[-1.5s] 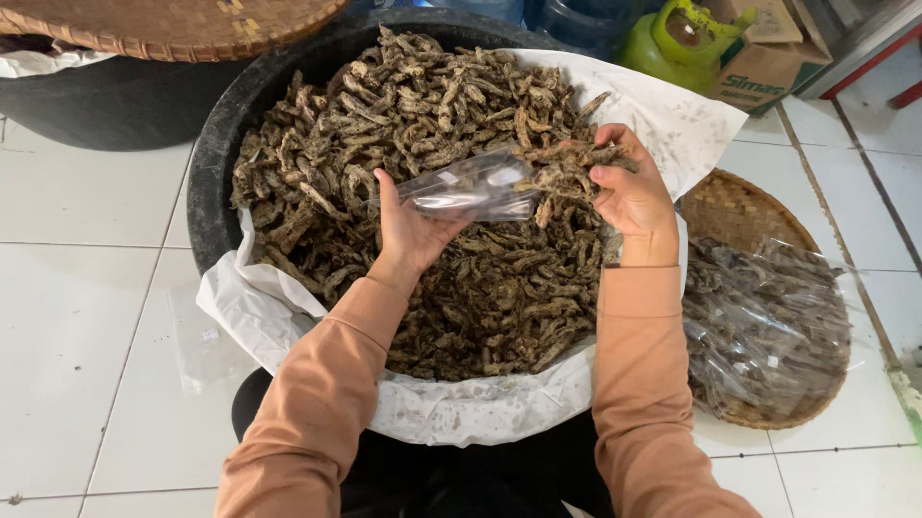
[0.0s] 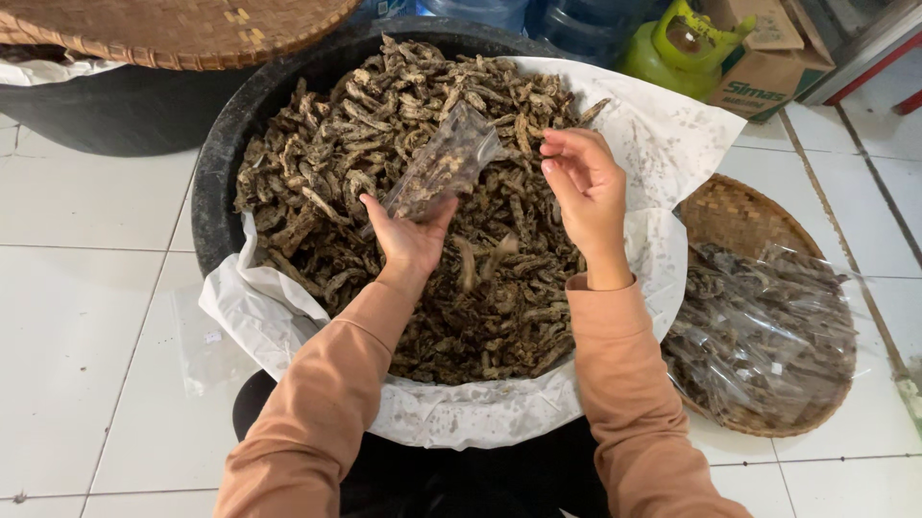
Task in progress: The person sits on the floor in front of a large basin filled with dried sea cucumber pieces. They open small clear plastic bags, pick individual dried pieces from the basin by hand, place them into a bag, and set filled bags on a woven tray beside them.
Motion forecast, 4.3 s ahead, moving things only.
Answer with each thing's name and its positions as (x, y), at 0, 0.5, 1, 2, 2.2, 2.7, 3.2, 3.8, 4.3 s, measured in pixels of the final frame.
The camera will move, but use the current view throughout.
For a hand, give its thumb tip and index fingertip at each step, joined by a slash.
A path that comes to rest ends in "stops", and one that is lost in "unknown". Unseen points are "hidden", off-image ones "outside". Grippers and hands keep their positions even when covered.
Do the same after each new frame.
small clear plastic bag: (444, 164) (422, 146) (448, 162) (481, 197) (472, 184) (456, 192) (419, 174) (421, 161) (423, 173)
handful of dried sea cucumber pieces: (429, 180) (408, 165) (425, 178) hidden hidden hidden hidden hidden hidden
handful of dried sea cucumber pieces: hidden hidden (606, 125) (556, 157) (600, 159) hidden hidden hidden hidden
left hand: (360, 195)/(413, 190) (329, 188)/(388, 166) (350, 185)/(406, 169) (395, 196)/(452, 194) (384, 197)/(445, 187) (374, 169)/(405, 161) (368, 154)/(396, 152) (388, 150)/(414, 147) (403, 142)/(404, 136)
right hand: (539, 169)/(542, 145) (456, 329)/(433, 303) (575, 141)/(602, 130) (583, 152)/(561, 134) (575, 141)/(583, 142) (487, 213)/(472, 203) (443, 235)/(438, 189) (440, 232)/(425, 203) (473, 213)/(428, 212)

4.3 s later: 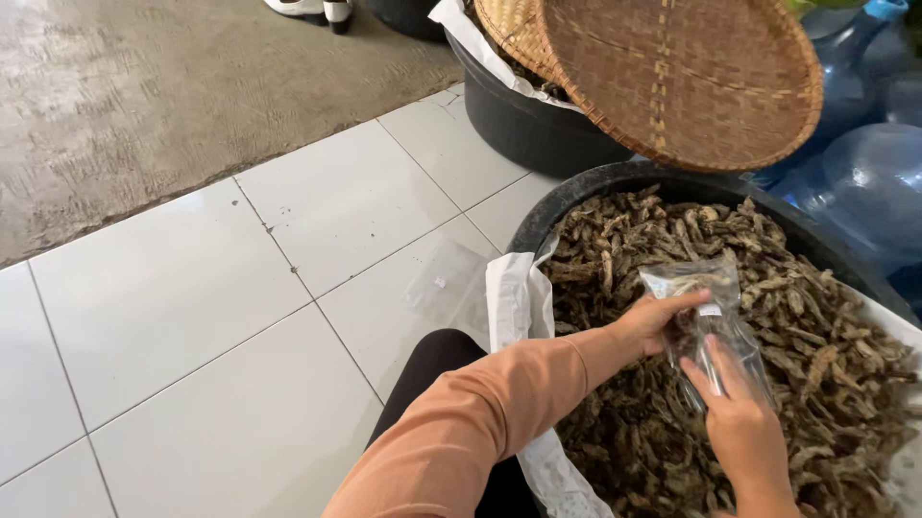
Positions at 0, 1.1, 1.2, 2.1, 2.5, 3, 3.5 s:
small clear plastic bag: (706, 328) (682, 290) (676, 291) (691, 316) (721, 336) (697, 319) (672, 290)
handful of dried sea cucumber pieces: hidden hidden hidden (827, 379) (768, 369) hidden hidden
left hand: (713, 294)/(713, 289) (618, 254)/(644, 257) (629, 247)/(653, 252) (626, 276)/(660, 272) (645, 298)/(678, 293) (690, 296)/(697, 307) (639, 261)/(658, 265)
right hand: (721, 395)/(682, 359) (727, 386)/(755, 366) (638, 388)/(690, 348) (802, 371)/(799, 363) (754, 372)/(784, 375) (704, 370)/(709, 338) (569, 421)/(600, 375)

